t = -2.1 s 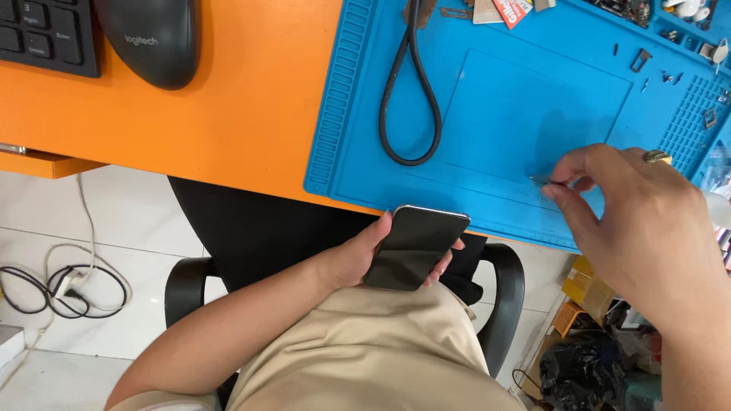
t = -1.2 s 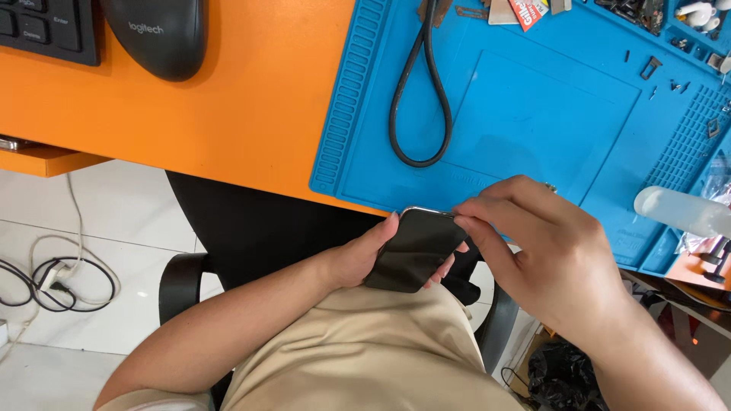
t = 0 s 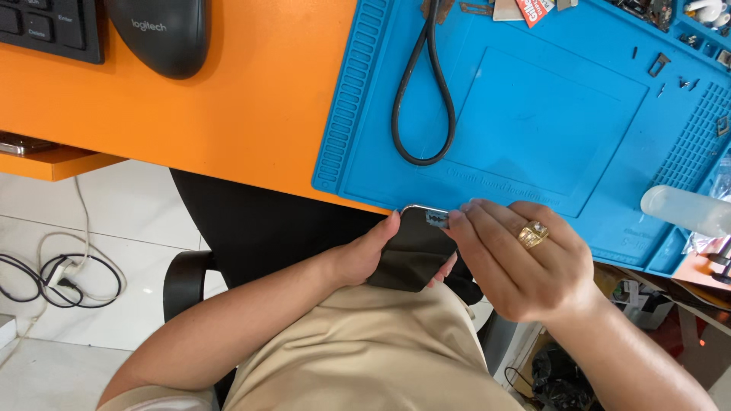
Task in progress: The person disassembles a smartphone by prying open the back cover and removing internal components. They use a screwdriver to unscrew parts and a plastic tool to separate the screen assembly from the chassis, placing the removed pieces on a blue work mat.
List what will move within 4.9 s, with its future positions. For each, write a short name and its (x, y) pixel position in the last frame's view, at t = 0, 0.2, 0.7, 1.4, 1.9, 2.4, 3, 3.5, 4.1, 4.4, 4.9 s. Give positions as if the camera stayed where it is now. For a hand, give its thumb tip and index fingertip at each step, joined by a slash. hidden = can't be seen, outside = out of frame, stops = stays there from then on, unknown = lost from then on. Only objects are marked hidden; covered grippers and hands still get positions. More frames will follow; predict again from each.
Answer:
black smartphone: (411, 249) (412, 248) (411, 248) (412, 250) (430, 268) (445, 164) (430, 191) (424, 223) (432, 209) stops
silver razor blade: (437, 218) (434, 213) (432, 207) (435, 204) (539, 172) (534, 123) stops
left hand: (393, 218)/(444, 269) (394, 219)/(451, 261) (392, 217)/(450, 263) (392, 219)/(439, 236) (397, 260)/(464, 271) (460, 259)/(470, 90) (409, 289)/(473, 140) (363, 331)/(492, 174) (366, 303)/(495, 201) (371, 298)/(501, 211) (365, 286)/(502, 212)
right hand: (446, 231)/(455, 227) (438, 222)/(454, 225) (446, 214)/(455, 219) (444, 212)/(453, 213) (554, 179)/(544, 183) (454, 241)/(458, 230) (418, 259)/(502, 178) (423, 262)/(488, 205) stops

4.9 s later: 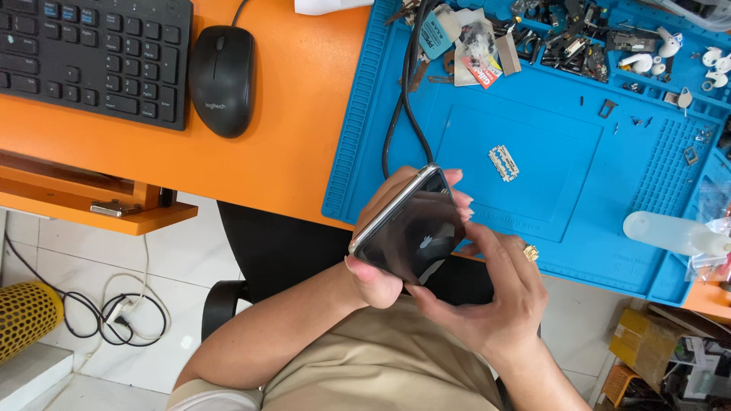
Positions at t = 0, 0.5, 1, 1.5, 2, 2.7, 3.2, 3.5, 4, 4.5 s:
black smartphone: (412, 228) (413, 226) (413, 224) (400, 228) (401, 229) (434, 282) (455, 282) (462, 291) (449, 275) (421, 224)
left hand: (344, 275)/(463, 229) (340, 269)/(459, 222) (341, 265)/(451, 193) (327, 282)/(431, 184) (335, 280)/(426, 182) (389, 314)/(482, 257) (417, 322)/(491, 265) (424, 329)/(496, 271) (416, 325)/(483, 248) (379, 282)/(449, 184)
right hand: (412, 282)/(468, 232) (415, 278)/(468, 233) (414, 279)/(471, 229) (411, 284)/(465, 233) (425, 303)/(466, 226) (499, 271)/(483, 270) (516, 277)/(500, 272) (526, 278)/(510, 278) (514, 309)/(520, 264) (417, 279)/(475, 236)

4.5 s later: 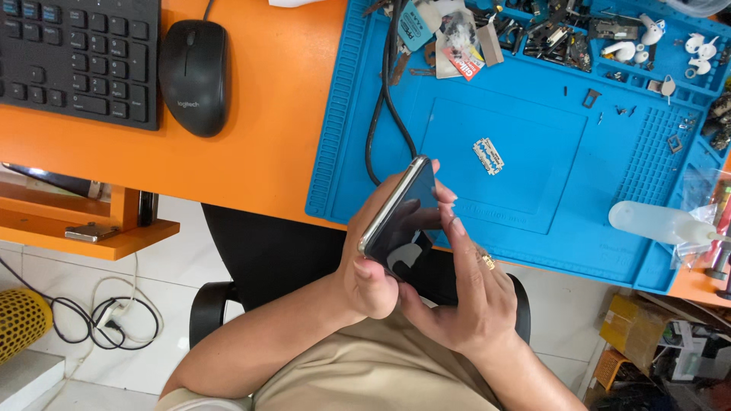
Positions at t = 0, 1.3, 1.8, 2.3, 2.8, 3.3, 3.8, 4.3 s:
black smartphone: (404, 219) (388, 244) (397, 278) (419, 264) (406, 204) (416, 199) (413, 194) (397, 198)
left hand: (357, 282)/(432, 178) (331, 320)/(423, 194) (373, 335)/(439, 227) (380, 330)/(447, 214) (351, 213)/(432, 156) (343, 182)/(419, 152) (341, 166)/(411, 140) (320, 170)/(403, 143)
right hand: (403, 275)/(460, 230) (397, 284)/(445, 231) (404, 279)/(448, 225) (397, 284)/(455, 222) (459, 300)/(457, 225) (503, 282)/(475, 216) (522, 266)/(485, 205) (497, 273)/(473, 210)

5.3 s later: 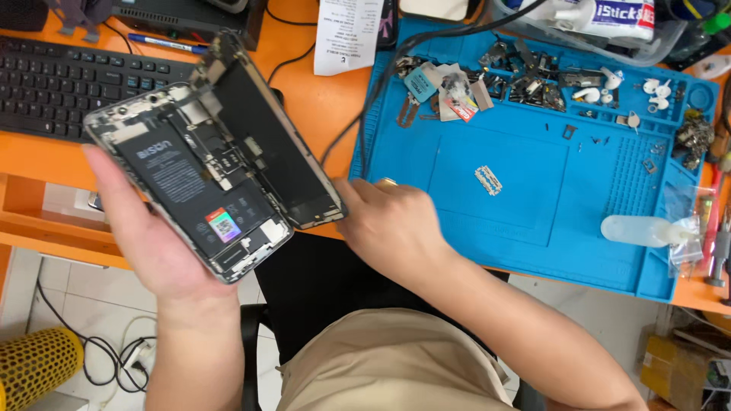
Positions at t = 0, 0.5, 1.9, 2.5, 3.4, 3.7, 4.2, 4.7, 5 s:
black smartphone: (206, 177) (260, 189) (473, 170) (454, 209) (455, 220) (462, 217) (457, 218) (464, 220) (458, 215)
looped black cable: (346, 143) (367, 98) stops
left hand: (94, 158)/(152, 87) (188, 173)/(214, 116) (426, 171)/(459, 146) (443, 235)/(467, 249) (508, 153)/(534, 141) (470, 190)/(513, 162) (463, 191)/(510, 163) (479, 195)/(514, 170) (482, 200)/(509, 180)
right hand: (358, 213)/(342, 201) (394, 217)/(390, 192) (575, 162)/(574, 130) (512, 198)/(491, 181) (512, 202)/(507, 192) (513, 188)/(507, 166) outside outside outside

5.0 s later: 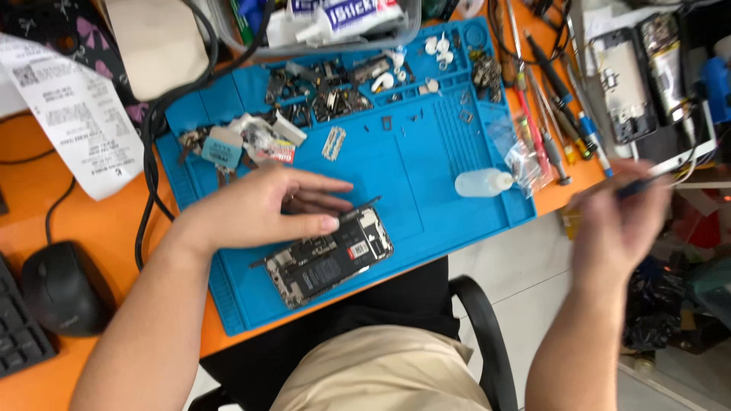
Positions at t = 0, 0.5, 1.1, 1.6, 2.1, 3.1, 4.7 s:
dark blue screwdriver: (634, 188) outside outside outside outside (525, 4) hidden
translucent plastic squeeze bottle: (483, 183) outside outside (480, 6) (476, 11) hidden hidden
left hand: (336, 236)/(357, 192) (334, 236)/(358, 190) (336, 234)/(359, 184) (337, 233)/(360, 184) (337, 233)/(360, 184) (339, 232)/(360, 184) (345, 230)/(368, 179)
right hand: (595, 195)/(617, 172) outside outside (483, 10)/outside (474, 22)/outside outside outside/(551, 4)

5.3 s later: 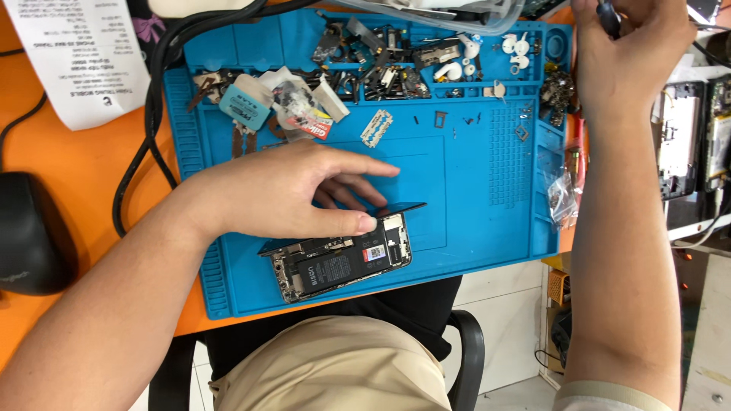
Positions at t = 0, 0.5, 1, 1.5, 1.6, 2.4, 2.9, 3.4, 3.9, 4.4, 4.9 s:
black smartphone: (342, 257) (339, 258) (340, 259) (351, 253) (350, 256) (350, 258) (358, 257) (348, 257) stops
dark blue screwdriver: (609, 18) (591, 29) (531, 148) (466, 277) (466, 284) (454, 292) (440, 293) (433, 295) (432, 299) stops
left hand: (371, 227)/(402, 178) (373, 230)/(403, 178) (371, 241)/(400, 169) (360, 208)/(407, 160) (349, 193)/(406, 163) (349, 166)/(402, 140) (264, 246)/(291, 166) (302, 318)/(290, 231) (322, 293)/(290, 256) (318, 280)/(289, 266) (322, 289)/(285, 262)
right hand: outside (568, 16)/(563, 13) (630, 62)/(629, 44) (432, 253)/(437, 246) (433, 261)/(440, 253) (434, 274)/(451, 239) (420, 276)/(434, 244) (418, 274)/(429, 251) (419, 275)/(430, 261) (417, 276)/(436, 266) (421, 277)/(447, 258)

